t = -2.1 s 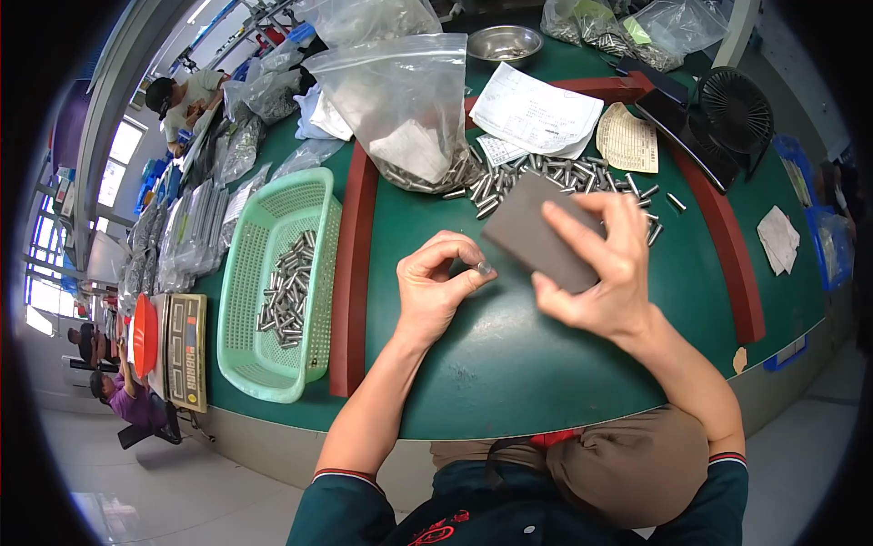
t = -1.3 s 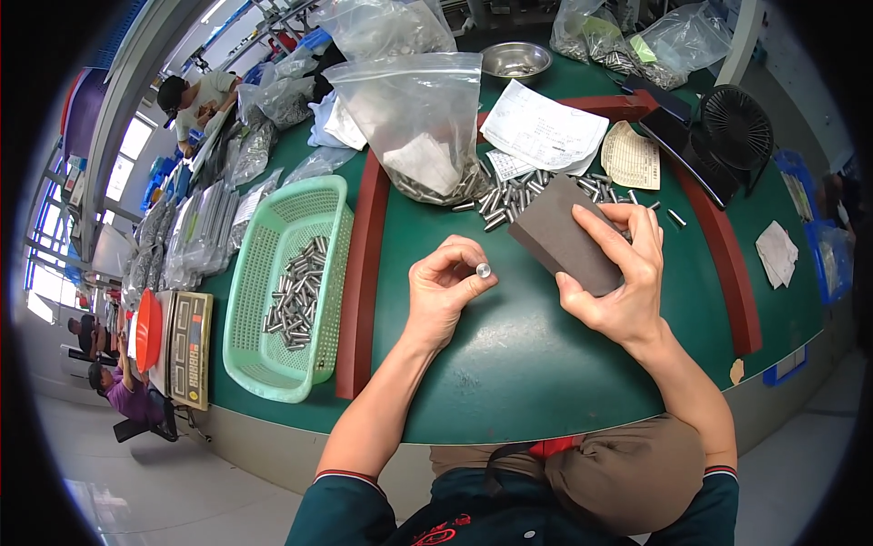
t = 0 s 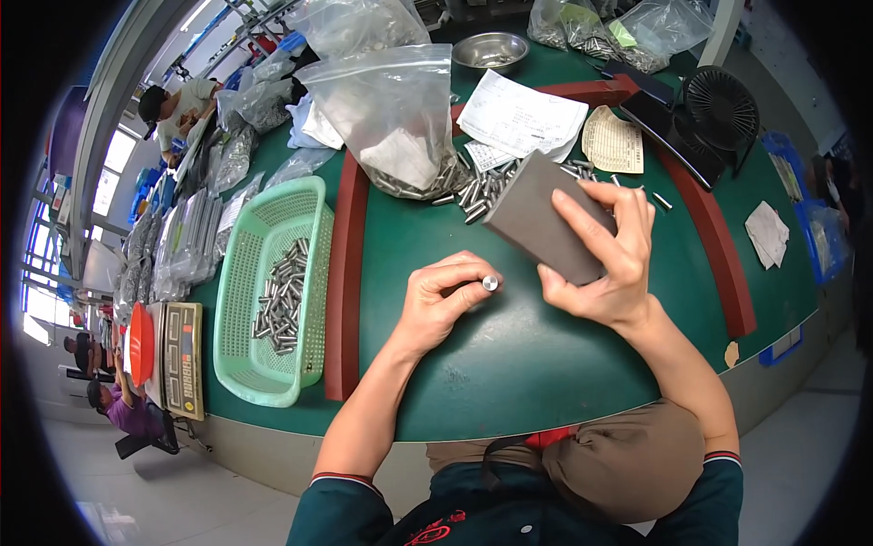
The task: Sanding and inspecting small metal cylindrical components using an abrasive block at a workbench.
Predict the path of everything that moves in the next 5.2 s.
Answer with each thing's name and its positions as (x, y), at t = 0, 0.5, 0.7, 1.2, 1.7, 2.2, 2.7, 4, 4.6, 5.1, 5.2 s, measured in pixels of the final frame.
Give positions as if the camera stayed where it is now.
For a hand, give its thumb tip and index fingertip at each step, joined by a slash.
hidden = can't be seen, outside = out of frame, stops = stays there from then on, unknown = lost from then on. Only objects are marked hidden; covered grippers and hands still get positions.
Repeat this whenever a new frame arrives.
dark gray abrasive block: (550, 218) (497, 308) (516, 275) (510, 287) (543, 229) (491, 308) (489, 303) (500, 297) (563, 211) stops
small metal cylindrical pin: (490, 283) hidden hidden hidden (469, 266) hidden hidden hidden (463, 262) (465, 252) (465, 252)
left hand: (487, 286)/(495, 282) (483, 285)/(489, 278) (482, 283)/(490, 281) (477, 279)/(483, 272) (469, 272)/(469, 262) (474, 277)/(469, 261) (477, 282)/(475, 266) (468, 272)/(459, 262) (472, 279)/(459, 263) (465, 269)/(465, 251) (465, 268)/(465, 251)
right hand: (545, 271)/(548, 198) (522, 328)/(507, 266) (525, 322)/(513, 258) (526, 321)/(515, 256) (545, 278)/(551, 203) (511, 330)/(497, 265) (510, 319)/(497, 255) (520, 322)/(503, 261) (558, 260)/(571, 187) stops

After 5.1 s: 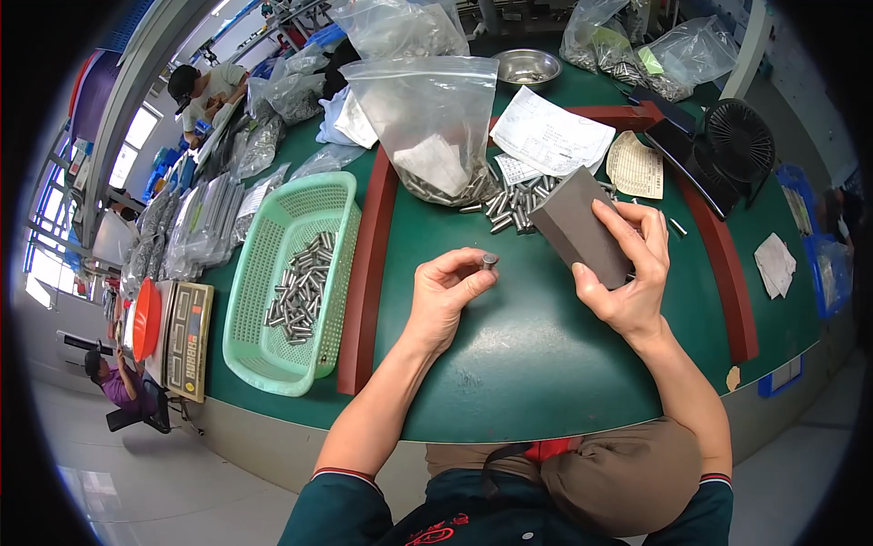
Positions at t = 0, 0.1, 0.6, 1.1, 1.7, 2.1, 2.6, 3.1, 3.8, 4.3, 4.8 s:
dark gray abrasive block: (584, 228) (584, 228) (546, 249) (540, 255) (572, 232) (574, 231) (574, 233) (580, 227) (601, 223) (600, 223) (595, 227)
small metal cylindrical pin: (488, 261) (488, 261) (506, 275) (506, 287) (492, 274) (494, 275) (495, 278) (502, 287) (520, 250) (521, 249) (503, 250)
left hand: (487, 277)/(487, 260) (487, 276)/(488, 260) (502, 286)/(505, 273) (502, 290)/(505, 286) (477, 265)/(493, 256) (479, 267)/(498, 254) (481, 270)/(500, 254) (486, 269)/(495, 271) (505, 260)/(511, 255) (506, 263)/(509, 253) (492, 260)/(502, 251)
right hand: (577, 272)/(593, 207) (576, 272)/(592, 206) (548, 291)/(555, 224) (541, 292)/(549, 226) (564, 270)/(578, 210) (567, 270)/(581, 210) (567, 271)/(580, 212) (576, 264)/(587, 205) (604, 258)/(606, 203) (603, 256)/(605, 202) (601, 267)/(602, 207)

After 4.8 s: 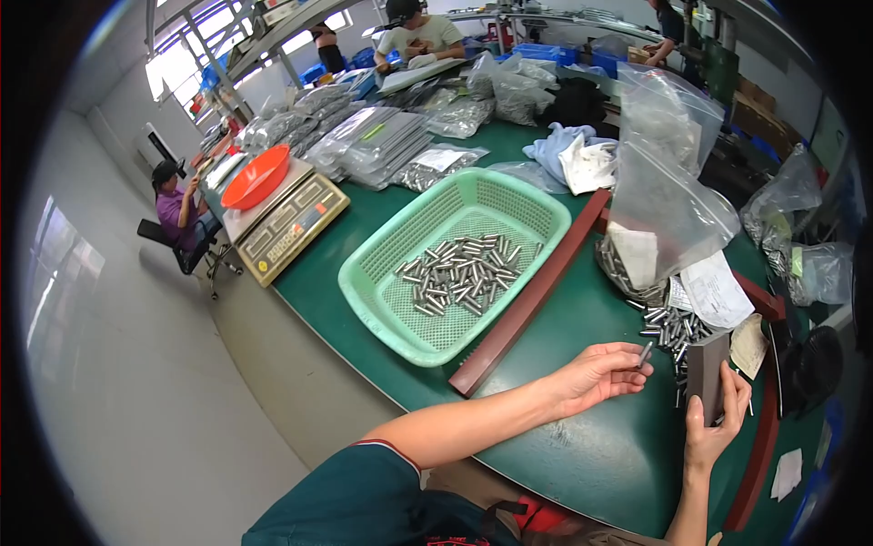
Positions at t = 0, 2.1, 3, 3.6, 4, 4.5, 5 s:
small metal cylindrical pin: (644, 355) (646, 360) (630, 353) (623, 363) (628, 366) (639, 362) (599, 399)
left hand: (633, 357)/(641, 354) (635, 358)/(644, 362) (626, 353)/(635, 349) (625, 361)/(637, 356) (626, 370)/(640, 357) (639, 369)/(640, 353) (584, 411)/(607, 366)

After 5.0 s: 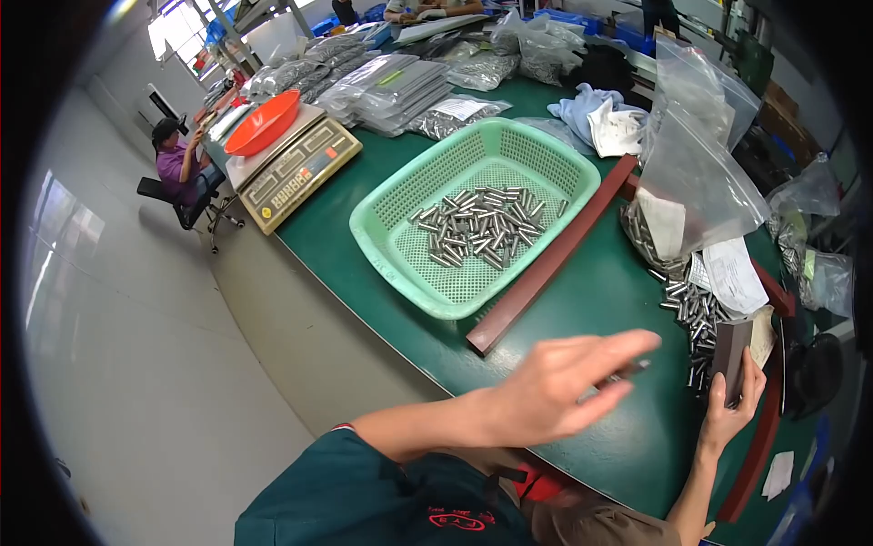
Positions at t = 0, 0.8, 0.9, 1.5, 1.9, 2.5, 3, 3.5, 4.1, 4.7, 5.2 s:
dark gray abrasive block: (731, 360) (740, 365) (744, 364) (774, 374) (776, 383) (767, 374) (762, 372) stops
small metal cylindrical pin: hidden hidden hidden hidden hidden hidden (662, 371) (641, 319) (644, 325) (646, 334) (654, 338)
left hand: (612, 381)/(642, 336) (410, 258)/(395, 220) (398, 276)/(386, 237) (636, 372)/(644, 360) (669, 384)/(668, 372) (679, 390)/(667, 375) (654, 369)/(648, 362) (632, 322)/(633, 315) (633, 321)/(637, 323) (637, 328)/(644, 328) (645, 332)/(650, 338)
right hand: (716, 382)/(742, 350) (728, 385)/(752, 356) (732, 386)/(755, 358) (761, 383)/(785, 373) (760, 387)/(787, 376) (750, 381)/(781, 368) (743, 380)/(776, 366) stops

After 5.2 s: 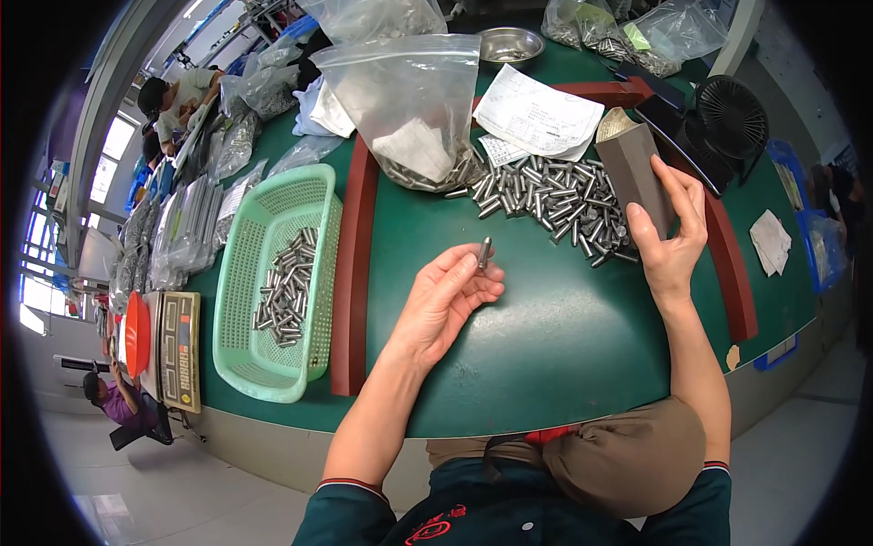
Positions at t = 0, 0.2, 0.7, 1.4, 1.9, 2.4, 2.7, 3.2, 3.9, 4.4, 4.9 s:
dark gray abrasive block: (637, 182) (636, 181) (635, 183) (632, 184) (633, 182) (635, 184) (538, 272) (534, 280) (584, 220) (588, 216) (590, 213)
small metal cylindrical pin: (484, 253) (488, 260) (470, 263) (464, 265) (464, 258) (463, 266) (463, 265) (465, 262) (467, 257) (480, 257) (491, 269)
left hand: (466, 257)/(483, 253) (473, 258)/(491, 263) (450, 255)/(468, 259) (448, 248)/(456, 270) (446, 258)/(452, 258) (442, 266)/(453, 260) (464, 268)/(467, 257) (470, 267)/(469, 256) (459, 264)/(453, 255) (474, 265)/(460, 234) (482, 276)/(468, 232)

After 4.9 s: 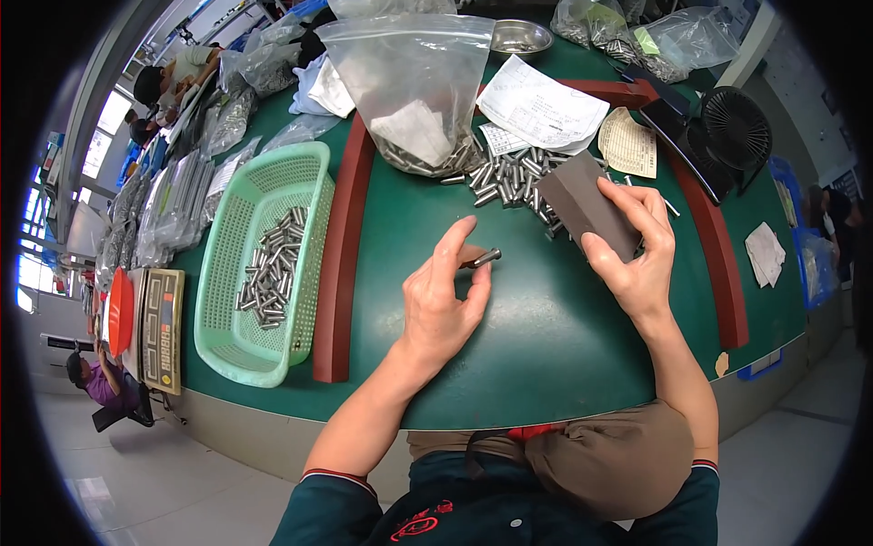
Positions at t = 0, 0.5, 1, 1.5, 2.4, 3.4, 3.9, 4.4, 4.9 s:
dark gray abrasive block: (589, 209) (620, 186) (679, 174) (669, 172) (648, 182) stops
small metal cylindrical pin: (486, 258) (475, 250) (262, 303) hidden hidden hidden hidden hidden hidden
small metal cylindrical pin: hidden hidden hidden hidden (502, 247) (481, 230) (483, 233) (476, 233) (475, 242)
left hand: (475, 265)/(465, 219) (457, 258)/(451, 224) (262, 306)/(254, 289) (537, 241)/(525, 231) (488, 254)/(487, 232) (455, 235)/(477, 237) (454, 235)/(482, 242) (470, 243)/(483, 229) (452, 235)/(469, 232)
right hand: (585, 243)/(598, 185) (613, 218)/(634, 165) (668, 190)/(693, 154) (655, 195)/(682, 154) (636, 207)/(660, 162) stops

